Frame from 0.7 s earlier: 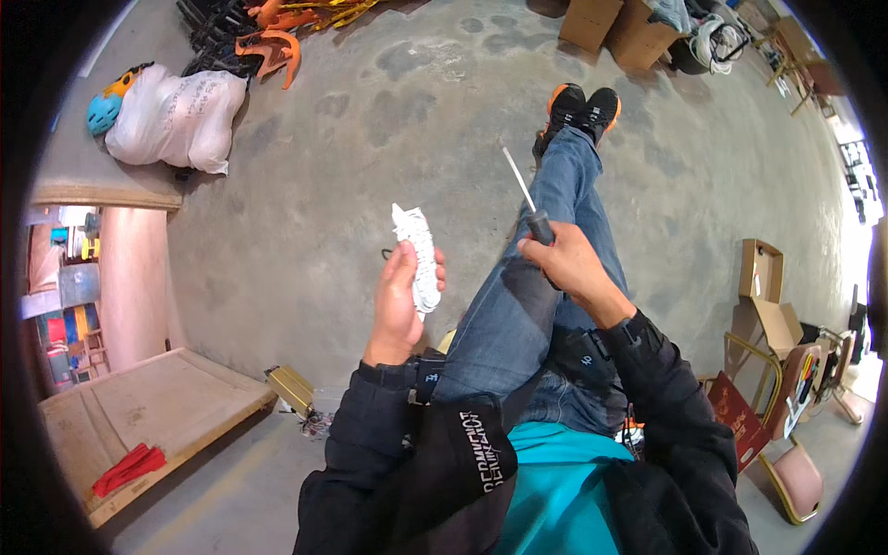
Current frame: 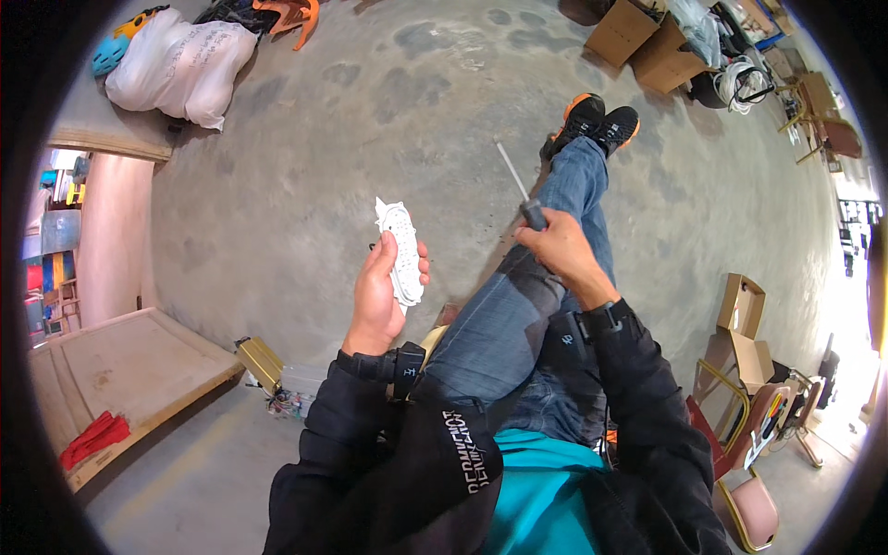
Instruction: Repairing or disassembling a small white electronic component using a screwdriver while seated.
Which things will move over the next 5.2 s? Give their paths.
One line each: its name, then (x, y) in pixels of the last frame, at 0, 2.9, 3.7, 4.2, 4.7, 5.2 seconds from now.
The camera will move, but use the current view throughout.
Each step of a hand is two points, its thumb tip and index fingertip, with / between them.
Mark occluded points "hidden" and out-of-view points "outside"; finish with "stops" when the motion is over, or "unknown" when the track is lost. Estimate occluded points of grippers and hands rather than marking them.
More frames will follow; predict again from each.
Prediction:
white electronic component with circuit board: (400, 253) (436, 241) (437, 244) (445, 246) (449, 244) (455, 240)
screwdriver with black and red handle: (530, 207) hidden (559, 294) (551, 294) (551, 294) (552, 306)
left hand: (384, 231)/(410, 219) (412, 223)/(450, 201) (421, 233)/(450, 214) (434, 240)/(460, 235) (448, 239)/(452, 200) (461, 257)/(459, 216)

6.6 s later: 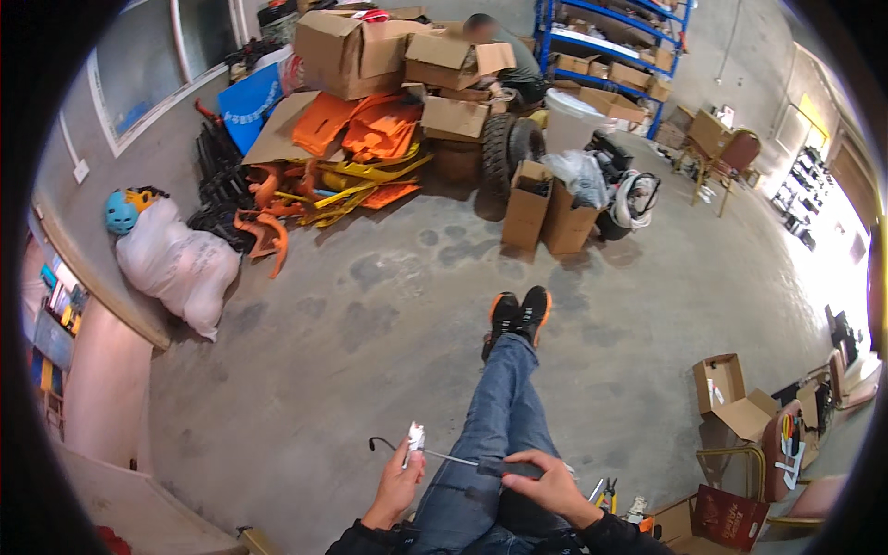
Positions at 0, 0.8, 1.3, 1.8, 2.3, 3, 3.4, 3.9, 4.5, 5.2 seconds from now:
screwdriver with black and red handle: (486, 466) (485, 455) (483, 451) (483, 446) (482, 447) (484, 447) (487, 446) (487, 447) (500, 445) (490, 449)
right hand: (510, 473)/(510, 459) (529, 452)/(520, 450) (523, 455)/(523, 432) (524, 446)/(525, 423) (528, 447)/(526, 430) (525, 453)/(527, 427) (530, 442)/(529, 428) (541, 432)/(528, 426) (543, 444)/(534, 433) (532, 457)/(529, 440)

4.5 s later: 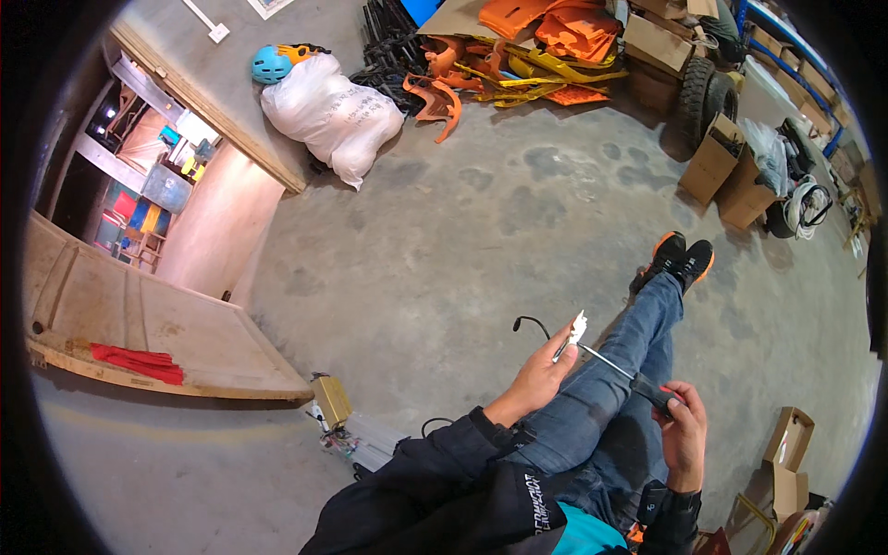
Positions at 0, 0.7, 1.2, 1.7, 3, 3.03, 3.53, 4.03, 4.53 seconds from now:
white electronic component with circuit board: (573, 334) (565, 331) (545, 341) (545, 341) (545, 331) (546, 331) (541, 332) (567, 309) (593, 350)
screwdriver with black and red handle: (637, 382) (626, 380) (629, 388) (627, 389) (696, 393) (696, 392) (698, 382) (692, 387) (629, 390)
left hand: (576, 347)/(576, 325) (567, 344)/(566, 321) (540, 322)/(556, 305) (536, 320)/(557, 304) (551, 315)/(556, 317) (552, 315)/(557, 318) (543, 315)/(550, 318) (553, 285)/(583, 288) (577, 322)/(611, 323)
right hand: (675, 399)/(671, 384) (659, 407)/(662, 389) (663, 408)/(662, 394) (661, 408)/(661, 395) (682, 408)/(681, 410) (683, 407)/(681, 410) (686, 395)/(684, 397) (678, 394)/(674, 395) (605, 405)/(622, 390)

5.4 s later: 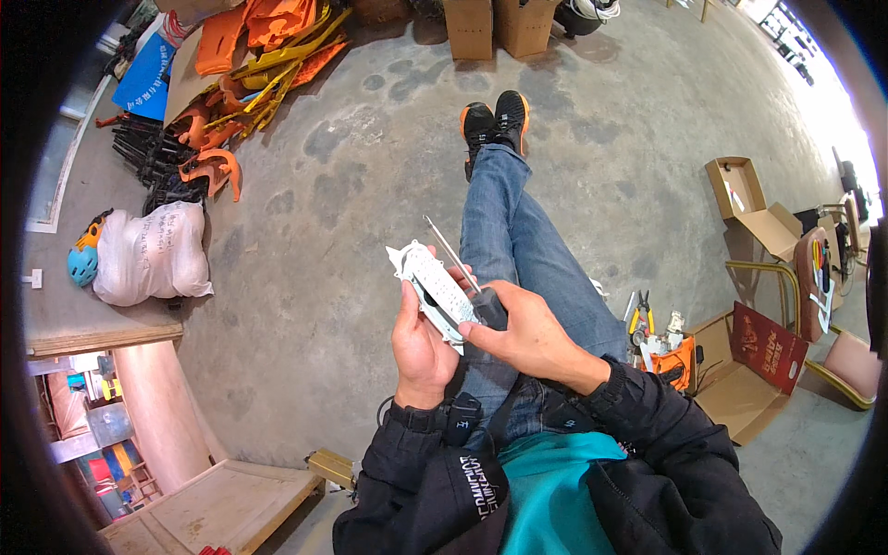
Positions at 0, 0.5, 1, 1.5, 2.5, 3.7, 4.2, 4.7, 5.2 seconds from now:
white electronic component with circuit board: (433, 293) (434, 295) (434, 296) (434, 296) (439, 296) (452, 295) (458, 281) (467, 266) (473, 269)
screwdriver with black and red handle: (481, 296) (504, 282) (511, 284) (512, 286) (512, 285) (498, 288) (505, 277) (512, 269) (518, 273)
left hand: (400, 283)/(432, 250) (444, 300)/(441, 258) (432, 297)/(437, 272) (425, 303)/(433, 266) (442, 313)/(443, 260) (461, 329)/(453, 267) (467, 318)/(437, 263) (467, 315)/(461, 291) (467, 313)/(465, 297)
right hand: (468, 330)/(479, 302) (489, 301)/(486, 309) (499, 304)/(486, 301) (500, 309)/(487, 306) (494, 315)/(490, 306) (476, 330)/(489, 310) (480, 311)/(483, 293) (485, 305)/(493, 279) (488, 309)/(499, 282)

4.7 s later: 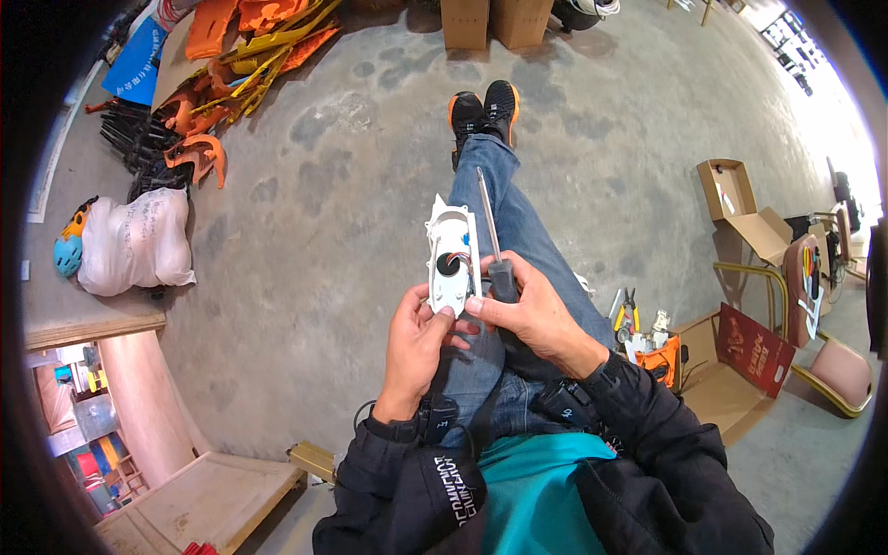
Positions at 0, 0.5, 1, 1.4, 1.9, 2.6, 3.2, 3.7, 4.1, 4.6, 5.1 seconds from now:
left hand: (450, 310)/(445, 285) (450, 309)/(448, 291) (455, 309)/(448, 286) (461, 311)/(450, 285) (467, 310)/(453, 286) (452, 291)/(438, 272) (439, 296)/(432, 273) (441, 294)/(433, 272) stops
right hand: (469, 302)/(478, 274) (472, 306)/(484, 277) (476, 293)/(481, 274) (474, 298)/(481, 274) (474, 295)/(483, 269) (466, 316)/(483, 282) (470, 308)/(484, 278) (471, 310)/(483, 280) (471, 315)/(482, 283) stops

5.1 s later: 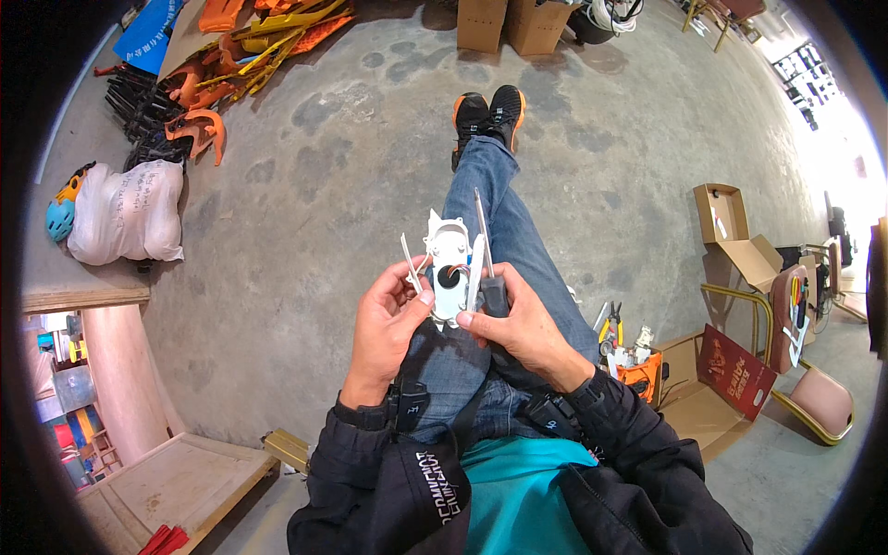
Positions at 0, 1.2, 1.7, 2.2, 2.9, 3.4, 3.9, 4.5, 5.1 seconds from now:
white electronic component with circuit board: (450, 271) (442, 276) (441, 278) (439, 279) (442, 276) (444, 276) (444, 276) (444, 291) (446, 296)
screwdriver with black and red handle: (493, 280) (484, 288) (484, 288) (483, 288) (485, 288) (486, 287) (490, 285) (499, 283) (513, 283)
left hand: (432, 291)/(427, 260) (425, 262)/(420, 260) (423, 266)/(418, 257) (423, 267)/(418, 259) (424, 263)/(420, 259) (426, 268)/(420, 257) (430, 278)/(442, 247) (441, 297)/(446, 254) (438, 312)/(444, 263)
right hand: (459, 317)/(475, 283) (452, 330)/(471, 290) (452, 330)/(471, 289) (451, 332)/(471, 291) (453, 330)/(472, 289) (454, 327)/(475, 287) (459, 328)/(475, 287) (480, 315)/(475, 290) (508, 301)/(484, 290)

